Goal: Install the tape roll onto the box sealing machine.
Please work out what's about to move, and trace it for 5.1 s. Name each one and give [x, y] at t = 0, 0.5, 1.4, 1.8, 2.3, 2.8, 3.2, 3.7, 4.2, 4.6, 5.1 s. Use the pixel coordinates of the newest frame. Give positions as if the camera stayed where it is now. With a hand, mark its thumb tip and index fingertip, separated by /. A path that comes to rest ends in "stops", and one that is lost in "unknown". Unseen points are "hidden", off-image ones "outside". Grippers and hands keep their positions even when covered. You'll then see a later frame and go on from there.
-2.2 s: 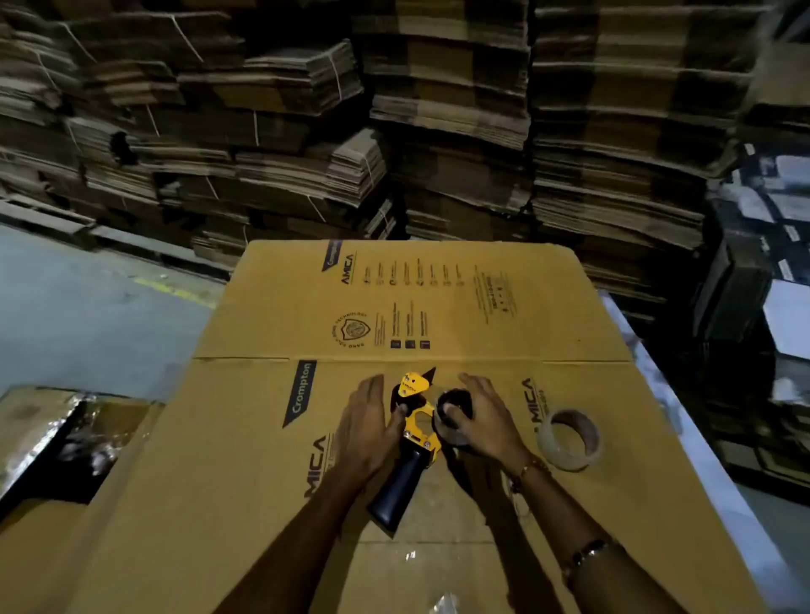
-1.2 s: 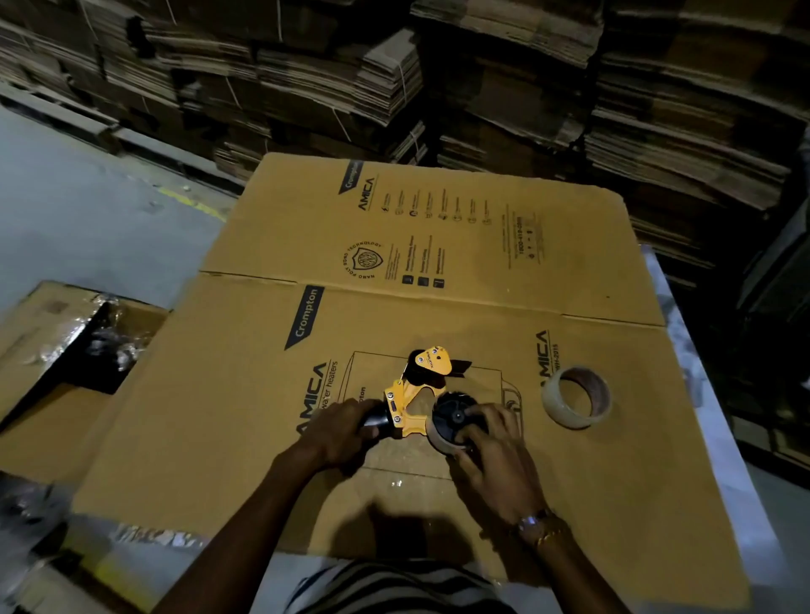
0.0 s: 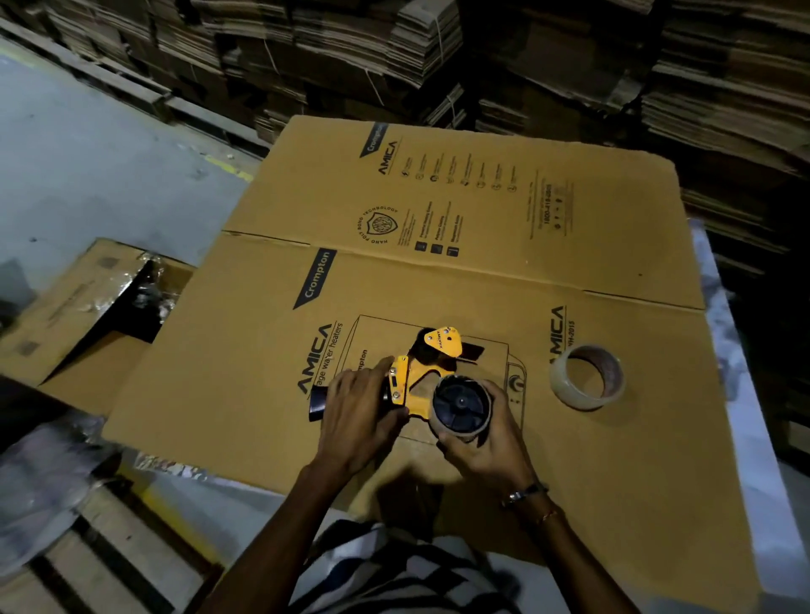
yellow and black tape dispenser gun: [409, 384] [400, 374] [386, 393] [384, 424] [365, 439] [362, 443] [368, 440] [367, 441] [374, 435] [387, 412] [387, 407]
nearly empty white tape roll: [461, 408] [448, 399] [431, 425] [425, 439] [409, 450] [402, 451] [409, 464] [415, 466] [412, 459] [430, 444] [430, 441]
left hand: [407, 408]/[389, 359] [397, 395]/[381, 343] [390, 410]/[379, 354] [378, 441]/[370, 410] [409, 487]/[399, 423] [395, 483]/[403, 427] [417, 502]/[410, 441] [419, 507]/[414, 446] [413, 499]/[405, 427] [428, 479]/[413, 400] [431, 479]/[422, 394]
right hand: [440, 436]/[473, 380] [425, 424]/[460, 367] [416, 453]/[441, 395] [410, 463]/[436, 419] [404, 477]/[420, 433] [399, 486]/[420, 419] [389, 491]/[424, 420] [398, 492]/[423, 431] [396, 482]/[428, 421] [402, 463]/[454, 402] [405, 459]/[438, 409]

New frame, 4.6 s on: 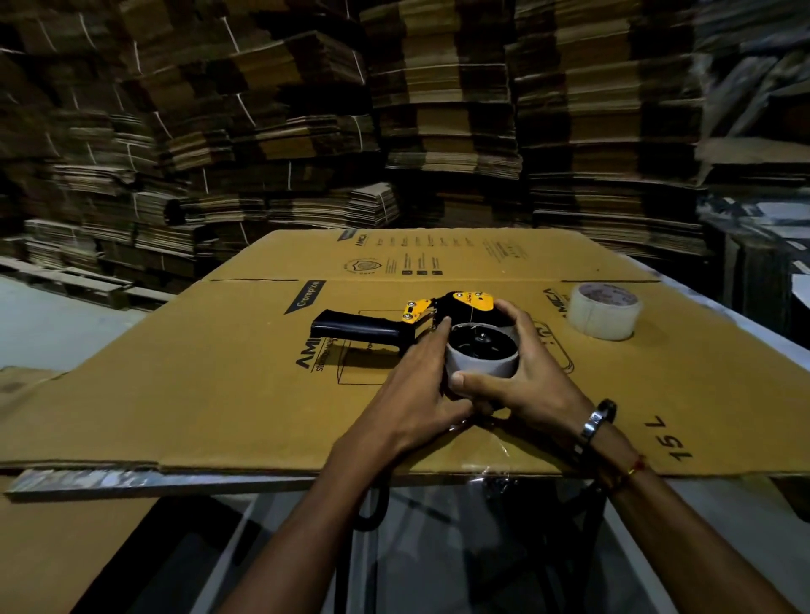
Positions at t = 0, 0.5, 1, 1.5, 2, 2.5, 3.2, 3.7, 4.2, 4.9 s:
left hand: [491, 401]/[449, 312] [496, 401]/[456, 312] [491, 405]/[470, 324] [493, 412]/[465, 316] [490, 406]/[467, 325] [495, 414]/[465, 324] [487, 405]/[473, 326] stops
right hand: [455, 380]/[494, 298] [455, 384]/[479, 314] [448, 384]/[477, 312] [445, 379]/[474, 320] [451, 383]/[470, 326] [442, 388]/[467, 328] [447, 375]/[455, 318] [447, 375]/[449, 318] [438, 376]/[468, 290] [452, 381]/[477, 323]

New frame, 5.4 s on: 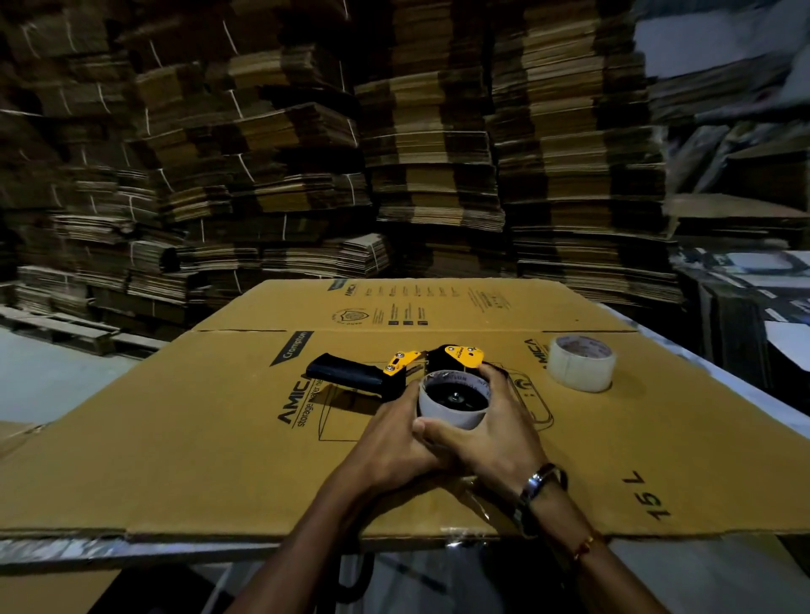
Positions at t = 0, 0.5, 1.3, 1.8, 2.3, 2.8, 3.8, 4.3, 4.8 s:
nearly empty white tape roll: [454, 401] [457, 404] [455, 401] [452, 394] [447, 395] [454, 390] [443, 386] [494, 332] [553, 402]
left hand: [467, 451]/[450, 376] [472, 464]/[454, 379] [478, 458]/[449, 377] [470, 452]/[447, 376] [471, 453]/[449, 370] [473, 455]/[457, 376] [468, 447]/[451, 365] [474, 455]/[445, 378] [473, 427]/[419, 359]
right hand: [415, 426]/[471, 359] [427, 424]/[456, 374] [421, 421]/[454, 365] [420, 424]/[460, 363] [418, 433]/[456, 359] [432, 426]/[455, 368] [423, 435]/[452, 356] [497, 356]/[501, 328] [525, 418]/[564, 373]

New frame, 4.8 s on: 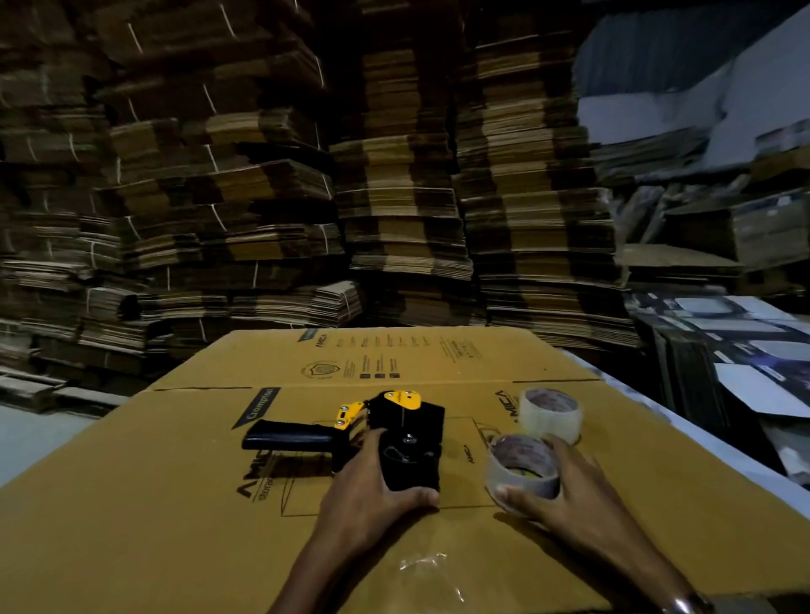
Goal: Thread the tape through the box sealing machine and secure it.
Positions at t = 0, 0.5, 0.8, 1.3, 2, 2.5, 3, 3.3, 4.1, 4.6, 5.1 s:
yellow and black tape dispenser gun: [362, 433] [357, 415] [359, 411] [365, 412] [350, 420] [350, 420] [350, 420] [352, 416] [348, 411] stops
nearly empty white tape roll: [523, 472] [518, 456] stops
clear packing tape roll: [551, 415] [551, 415] [548, 414] [525, 391] [432, 440] [426, 446] [440, 416] [417, 399] [394, 412] [397, 421] [396, 425]
left hand: [446, 496]/[390, 420] [438, 476]/[383, 402] [430, 473]/[387, 397] [459, 458]/[439, 400] [442, 483]/[416, 400] [436, 498]/[408, 407] [391, 459]/[374, 413] [421, 470]/[374, 395] [415, 465]/[380, 407] stops
right hand: [497, 484]/[534, 430] [555, 424]/[569, 394] [533, 424]/[546, 409] [508, 396]/[530, 388] [456, 457]/[444, 393] [417, 509]/[441, 394] [441, 438]/[464, 378] [418, 420]/[436, 361] [381, 411]/[402, 374] [385, 428]/[405, 381] [387, 442]/[394, 388]

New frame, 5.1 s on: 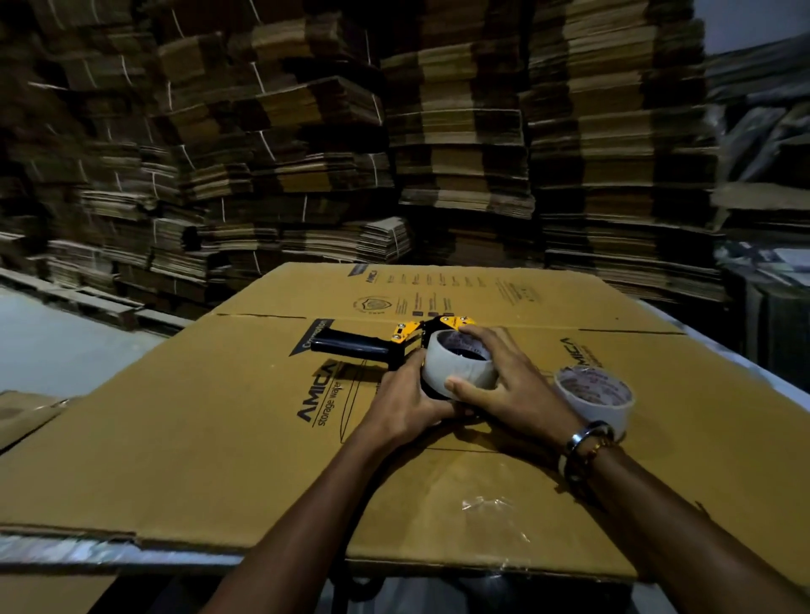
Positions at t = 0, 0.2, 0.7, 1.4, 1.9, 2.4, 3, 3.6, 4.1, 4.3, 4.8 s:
left hand: [473, 408]/[441, 351] [469, 406]/[439, 348] [469, 411]/[441, 354] [465, 407]/[440, 354] [465, 411]/[439, 355] [472, 420]/[449, 345] [470, 426]/[449, 347] [466, 423]/[440, 341] [464, 415]/[435, 341] [463, 406]/[435, 340] [474, 405]/[428, 342]
right hand: [448, 381]/[456, 326] [447, 384]/[457, 330] [442, 391]/[452, 334] [432, 388]/[471, 322] [434, 390]/[460, 330] [436, 395]/[459, 328] [437, 404]/[452, 335] [444, 403]/[466, 336] [472, 406]/[488, 364] [471, 406]/[492, 375] [477, 397]/[492, 380]

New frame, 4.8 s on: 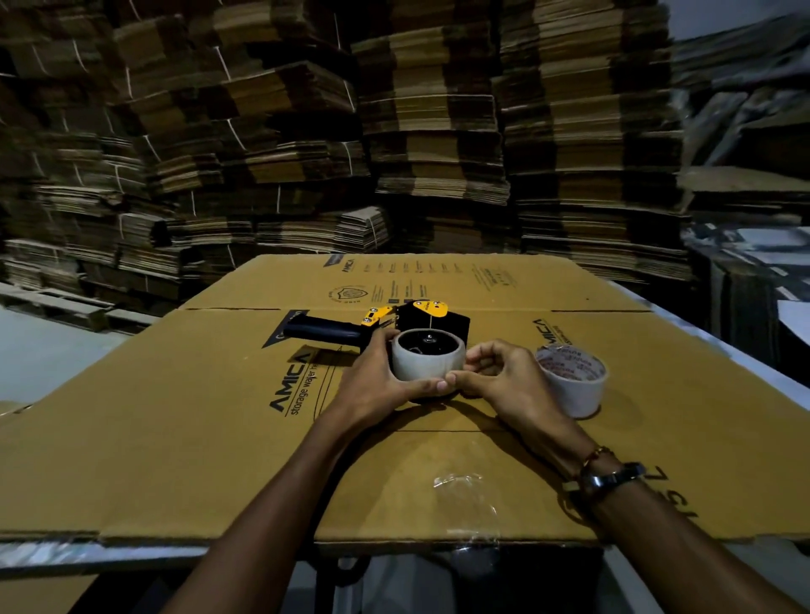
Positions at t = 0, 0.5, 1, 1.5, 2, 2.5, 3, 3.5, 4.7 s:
left hand: [446, 386]/[401, 327] [430, 368]/[391, 335] [435, 374]/[396, 330] [425, 368]/[392, 338] [428, 375]/[397, 326] [424, 376]/[398, 334] [414, 371]/[392, 350] [410, 365]/[391, 348] [427, 378]/[386, 342]
right hand: [449, 379]/[464, 361] [453, 371]/[462, 355] [443, 370]/[460, 352] [444, 368]/[464, 347] [448, 367]/[465, 351] [436, 367]/[463, 323] [427, 370]/[456, 332] [429, 372]/[448, 330] [439, 366]/[450, 330]

